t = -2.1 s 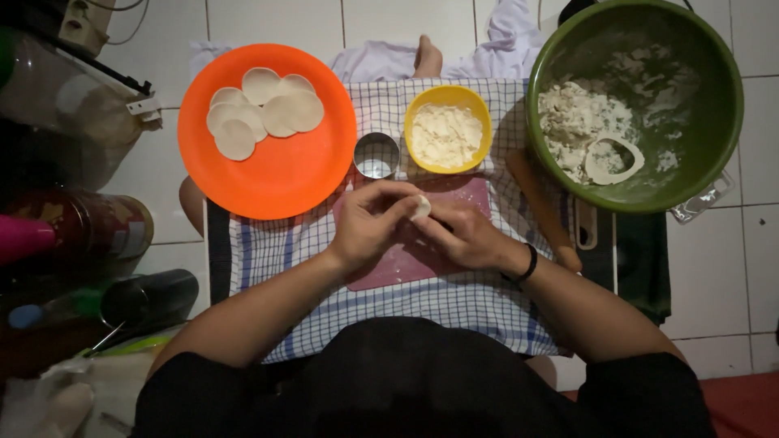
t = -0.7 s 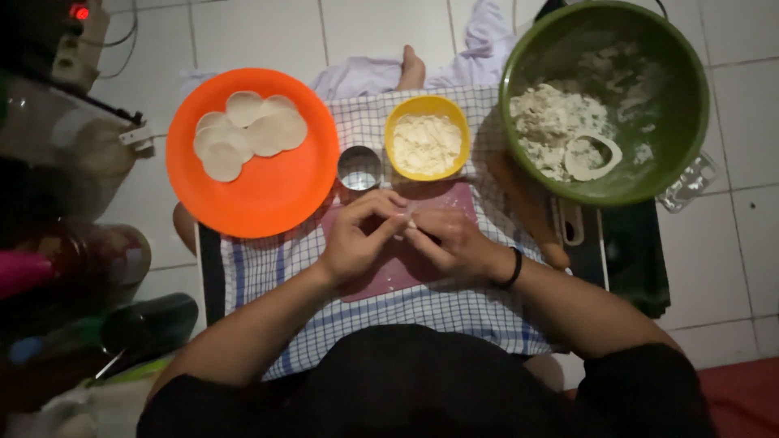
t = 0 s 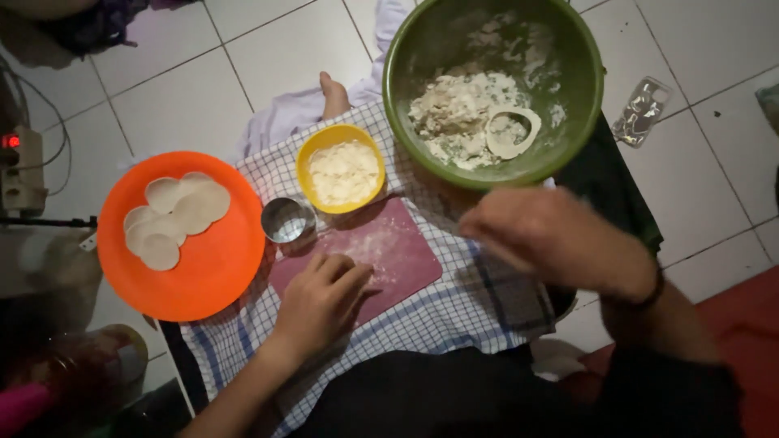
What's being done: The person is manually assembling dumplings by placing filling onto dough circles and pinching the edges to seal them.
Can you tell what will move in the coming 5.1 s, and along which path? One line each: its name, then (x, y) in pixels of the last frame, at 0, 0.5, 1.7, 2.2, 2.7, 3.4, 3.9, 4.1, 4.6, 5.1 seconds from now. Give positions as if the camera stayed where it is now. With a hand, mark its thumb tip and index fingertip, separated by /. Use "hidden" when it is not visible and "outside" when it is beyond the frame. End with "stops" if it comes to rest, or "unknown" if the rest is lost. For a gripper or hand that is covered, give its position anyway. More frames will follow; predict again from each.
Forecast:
left hand: (376, 286)/(374, 272) (400, 140)/(405, 122) (405, 112)/(408, 91) (404, 95)/(402, 90) (424, 127)/(407, 108) (420, 125)/(405, 110) (417, 131)/(400, 119) (411, 134)/(396, 123) (352, 312)/(347, 297) (340, 249)/(343, 250)
right hand: (480, 235)/(475, 230) (429, 145)/(424, 123) (444, 115)/(435, 114) (435, 66)/(435, 60) (439, 92)/(443, 93) (456, 97)/(445, 92) (437, 81)/(440, 97) (437, 84)/(430, 101) (453, 83)/(463, 144) (356, 219)/(339, 219)

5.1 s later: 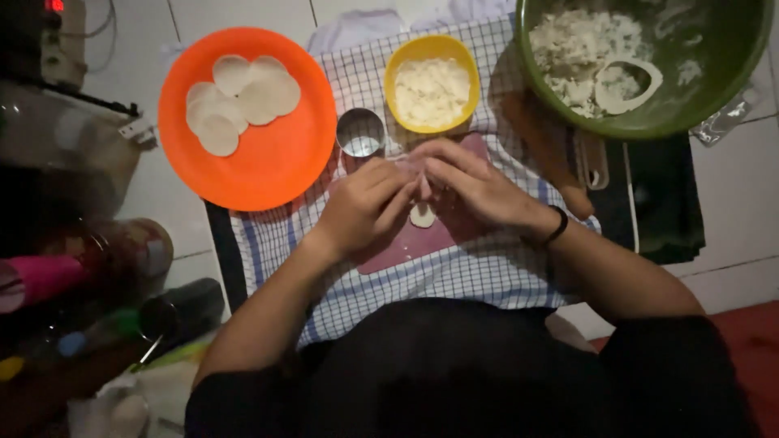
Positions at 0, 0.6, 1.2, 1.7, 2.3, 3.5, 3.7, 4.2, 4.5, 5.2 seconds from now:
left hand: (419, 183)/(418, 185) (423, 225)/(411, 218) (421, 234)/(419, 214) (420, 229)/(418, 211) (419, 226)/(417, 214) stops
right hand: (431, 159)/(409, 155) (431, 181)/(408, 159) (440, 177)/(421, 185) (435, 181)/(416, 162) (426, 185)/(411, 166) (434, 177)/(428, 138) (422, 188)/(412, 148) (433, 172)/(414, 152) (435, 172)/(411, 155) (432, 183)/(419, 192)

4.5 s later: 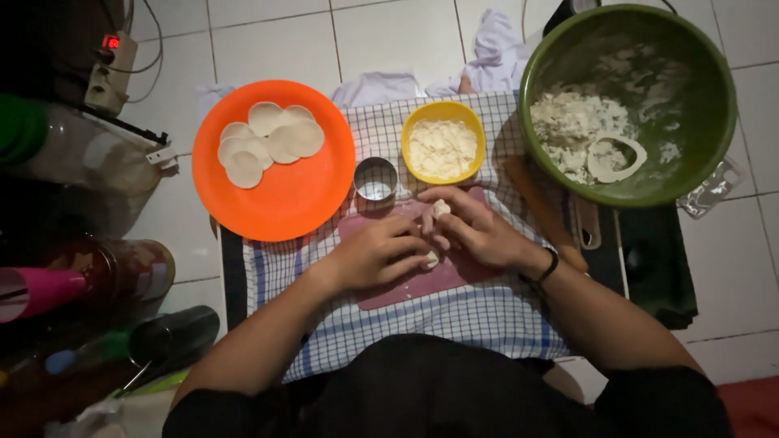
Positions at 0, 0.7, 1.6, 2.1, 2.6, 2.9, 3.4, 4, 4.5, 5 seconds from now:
small lump of dough: (441, 208) hidden hidden (438, 209) (445, 224) (454, 219) (435, 222) (444, 217) (451, 212) (446, 221)
right hand: (443, 214)/(422, 197) (439, 224)/(426, 232) (440, 224)/(425, 226) (443, 219)/(415, 184) (438, 228)/(421, 221) (436, 232)/(434, 234) (442, 219)/(431, 230) (453, 207)/(428, 205) (447, 210)/(437, 227) (431, 234)/(426, 228)

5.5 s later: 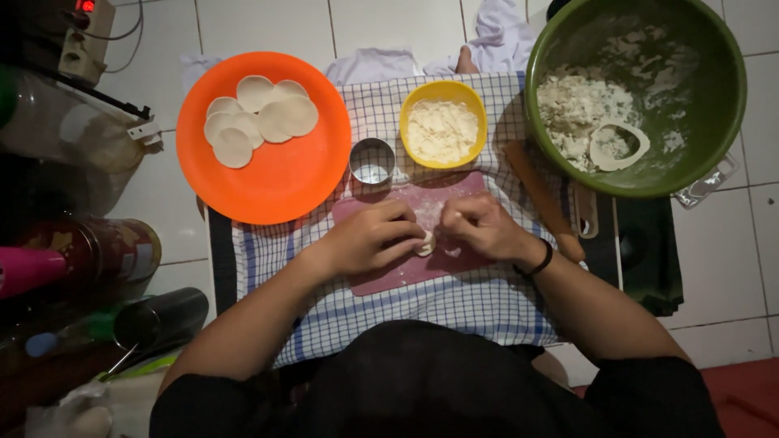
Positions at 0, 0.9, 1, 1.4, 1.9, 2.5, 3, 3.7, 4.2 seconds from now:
right hand: (440, 217)/(445, 236) (445, 212)/(428, 207) (449, 209)/(426, 208) (439, 210)/(412, 201) (441, 196)/(422, 166) (471, 191)/(451, 221) (428, 208)/(419, 178) (447, 196)/(420, 174) (453, 202)/(459, 242)

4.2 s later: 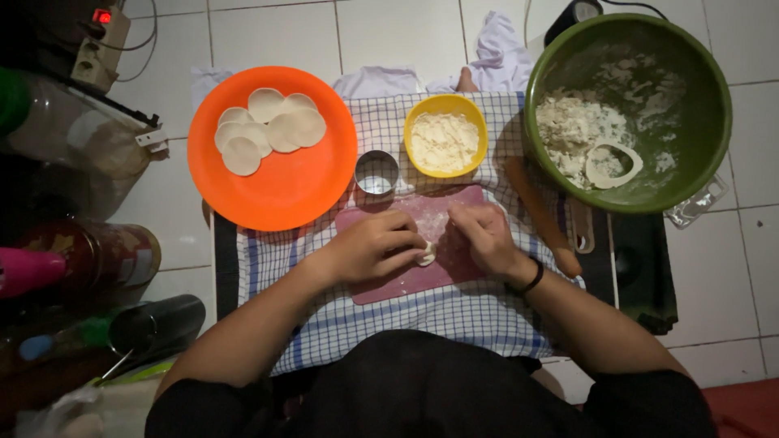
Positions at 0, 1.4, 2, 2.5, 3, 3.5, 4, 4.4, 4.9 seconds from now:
right hand: (454, 211)/(459, 250) (447, 212)/(436, 229) (433, 226)/(417, 208) (439, 220)/(421, 216) (435, 217)/(420, 210) (442, 214)/(429, 228) (442, 211)/(421, 209) (439, 221)/(419, 209) (428, 225)/(415, 213)

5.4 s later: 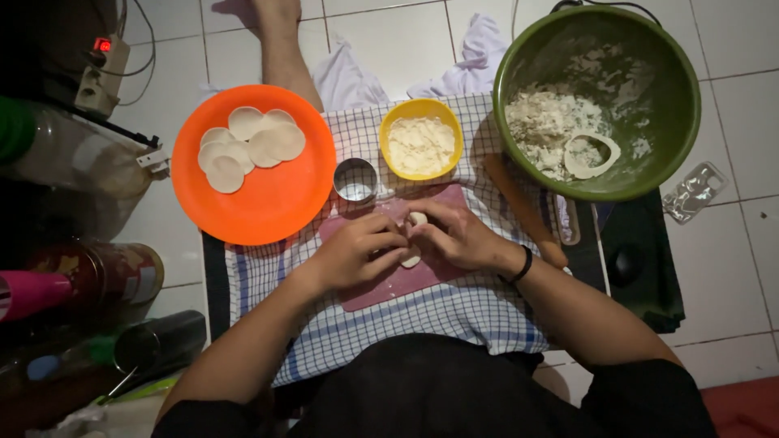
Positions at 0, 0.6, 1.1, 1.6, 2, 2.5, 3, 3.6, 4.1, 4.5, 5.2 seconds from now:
right hand: (414, 229)/(400, 212) (414, 228)/(391, 201) (417, 226)/(407, 216) (428, 214)/(414, 229) (423, 218)/(407, 221) (409, 235)/(396, 234) (417, 225)/(403, 224) (412, 237)/(409, 228) (421, 224)/(406, 232) (414, 230)/(395, 199) (420, 222)/(406, 226)

